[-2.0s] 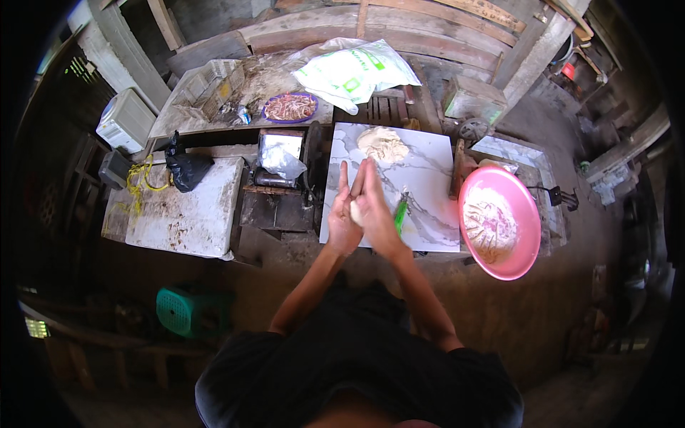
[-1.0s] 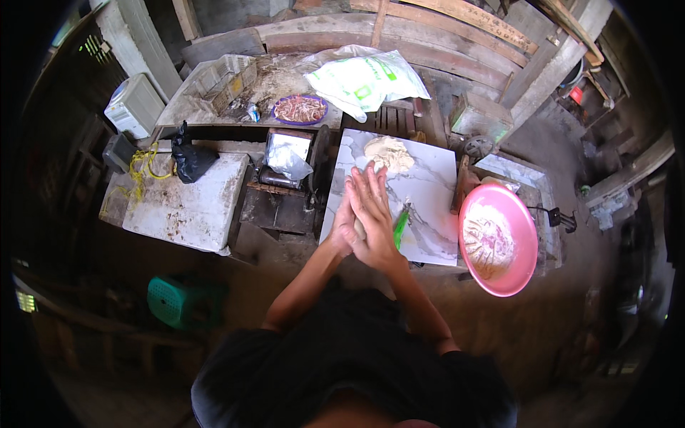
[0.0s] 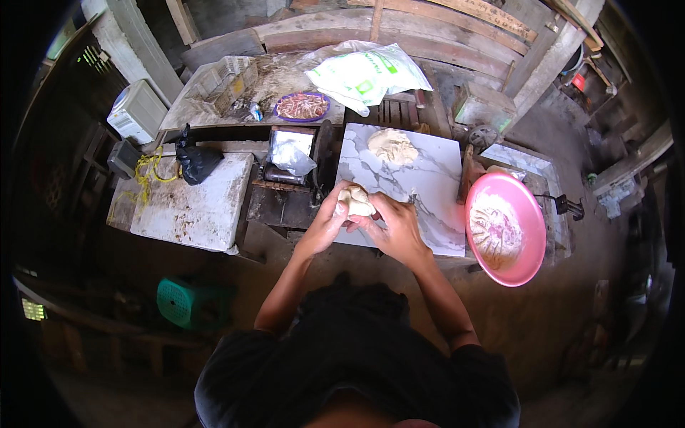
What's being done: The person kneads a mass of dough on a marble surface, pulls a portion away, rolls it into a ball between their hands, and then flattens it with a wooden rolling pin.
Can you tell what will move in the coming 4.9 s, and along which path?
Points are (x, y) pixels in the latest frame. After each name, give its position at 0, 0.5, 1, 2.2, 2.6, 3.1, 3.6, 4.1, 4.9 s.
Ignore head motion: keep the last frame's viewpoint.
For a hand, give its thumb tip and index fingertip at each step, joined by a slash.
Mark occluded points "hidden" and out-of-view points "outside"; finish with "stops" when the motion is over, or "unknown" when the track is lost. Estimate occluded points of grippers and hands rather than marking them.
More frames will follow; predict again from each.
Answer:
small dough ball: (356, 201) (348, 205) (357, 208) (374, 204) (358, 200) (360, 195) (361, 190) (332, 186) (332, 204)
left hand: (344, 202)/(361, 199) (348, 196)/(355, 203) (343, 189)/(371, 192) (353, 206)/(346, 188) (370, 194)/(368, 187) (321, 193)/(343, 201) (319, 197)/(322, 187) (323, 196)/(323, 184) (321, 196)/(329, 196)
right hand: (356, 223)/(369, 211) (355, 224)/(360, 215) (359, 222)/(356, 197) (386, 175)/(371, 198) (386, 171)/(351, 178) (351, 194)/(340, 173) (345, 188)/(351, 196) (337, 193)/(329, 180) (342, 217)/(334, 194)

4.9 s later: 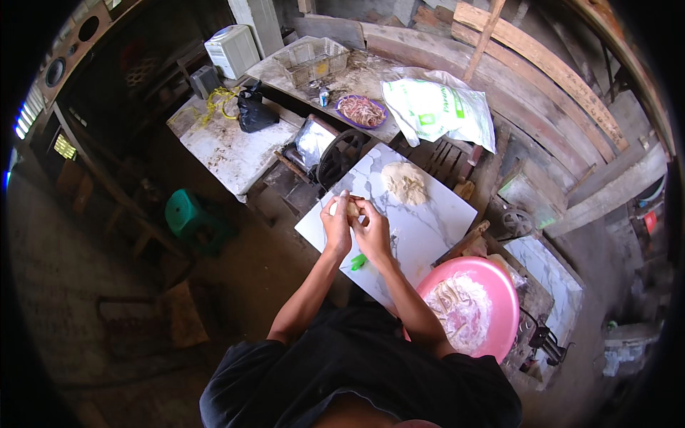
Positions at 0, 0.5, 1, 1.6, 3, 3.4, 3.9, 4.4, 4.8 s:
small dough ball: (351, 210) (368, 215) (385, 221) (366, 217) (384, 223) (399, 245) hidden hidden hidden
left hand: (345, 197)/(353, 202) (358, 200)/(369, 214) (357, 205)/(379, 201) (379, 213)/(378, 213) (378, 204)/(393, 217) (400, 222)/(415, 223) (369, 201)/(404, 193) (356, 219)/(393, 209) (368, 210)/(411, 209)
right hand: (353, 226)/(358, 202) (366, 216)/(370, 197) (371, 215)/(376, 213) (399, 210)/(378, 201) (389, 240)/(401, 208) (404, 213)/(412, 191) (365, 239)/(382, 205) (358, 228)/(375, 197) (363, 236)/(379, 202)

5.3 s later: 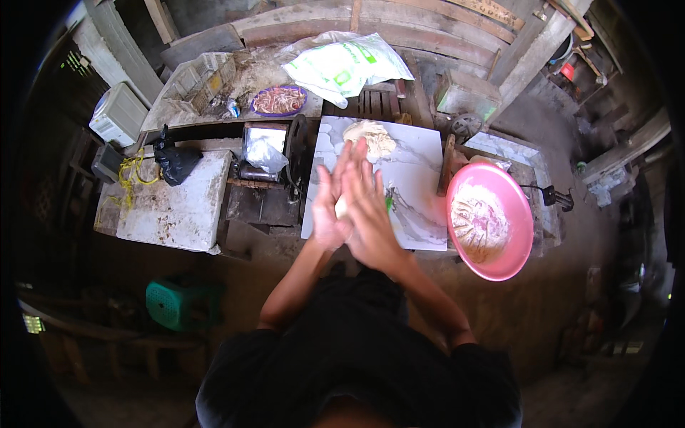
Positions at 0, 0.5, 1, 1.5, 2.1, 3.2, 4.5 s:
left hand: (320, 176)/(357, 152) (330, 184)/(357, 161) (331, 187)/(351, 160) (346, 189)/(367, 168) (322, 198)/(348, 167) (337, 194)/(365, 175) (319, 178)/(349, 159)
right hand: (341, 215)/(350, 167) (343, 202)/(346, 159) (327, 216)/(321, 179) (372, 166)/(371, 126) (328, 207)/(327, 167) (335, 218)/(341, 180) (337, 200)/(344, 159)

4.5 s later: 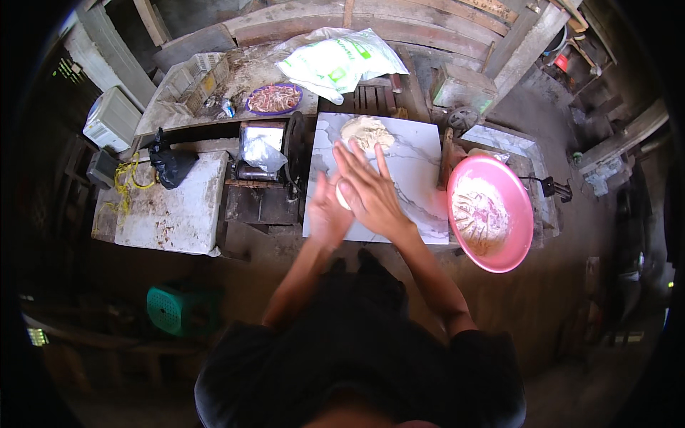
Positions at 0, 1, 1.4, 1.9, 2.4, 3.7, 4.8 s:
small dough ball: (344, 195) (339, 230) (360, 203) stops
green-handled knife: hidden (387, 217) (411, 217) (382, 210) (358, 213) (410, 180) (410, 180)
wooden rolling pin: (445, 157) (445, 157) (445, 157) (445, 157) (425, 158) (386, 219) (384, 204)
left hand: (317, 177)/(347, 157) (330, 230)/(336, 235) (364, 231)/(362, 224) (343, 236)/(338, 229) (355, 230)/(355, 223) (349, 218)/(351, 211) (337, 209)/(333, 191)
right hand: (336, 199)/(342, 157) (377, 240)/(391, 221) (402, 242)/(414, 221) (400, 210)/(409, 193) (381, 205)/(399, 181) (389, 240)/(384, 223) (351, 219)/(353, 198)

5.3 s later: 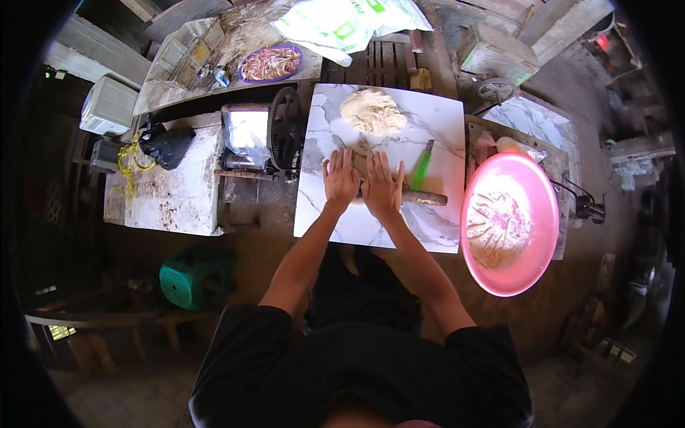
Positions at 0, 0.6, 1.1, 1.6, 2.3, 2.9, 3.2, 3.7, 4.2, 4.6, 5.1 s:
wooden rolling pin: (390, 194) (388, 208) (389, 196) (390, 191) (390, 189) (392, 198) (391, 196) (393, 207) (388, 216) (379, 222) (374, 228)
left hand: (352, 174)/(347, 152) (352, 202)/(345, 178) (351, 182)/(345, 156) (351, 166)/(342, 145) (359, 171)/(352, 149) (365, 186)/(359, 163) (367, 182)/(362, 161) (375, 171)/(382, 149) (381, 187)/(393, 170) (379, 193)/(398, 179) (388, 195)/(413, 185)
right hand: (366, 183)/(370, 160) (368, 214)/(374, 192) (368, 188)/(371, 167) (368, 177)/(368, 153) (370, 178)/(375, 156) (376, 197)/(385, 175) (375, 193)/(386, 173) (381, 188)/(397, 171) (382, 200)/(402, 187) (374, 205)/(398, 206) (382, 207)/(404, 208)

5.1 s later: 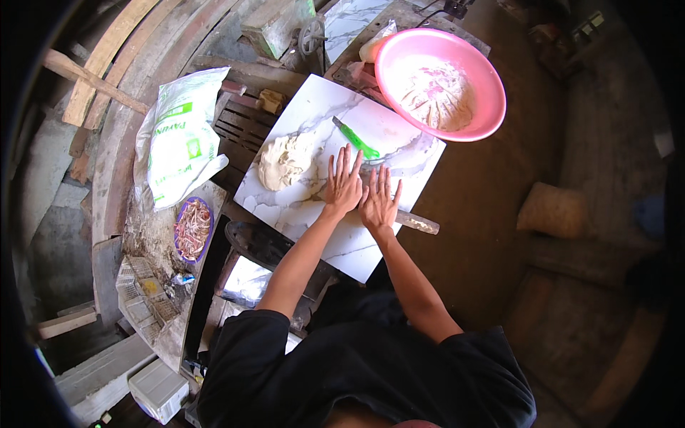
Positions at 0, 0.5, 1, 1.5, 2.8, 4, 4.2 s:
wooden rolling pin: (385, 212) (389, 214) (388, 204) (391, 208) (382, 188) (373, 188) (364, 171)
left hand: (358, 181)/(360, 154) (368, 176)/(369, 152) (359, 193)/(353, 168) unknown
right hand: (367, 192)/(377, 172) (374, 191)/(384, 169) (364, 206)/(378, 185) (374, 190)/(385, 169) (365, 187)/(375, 167) (370, 195)/(367, 173) (363, 177)/(360, 162)

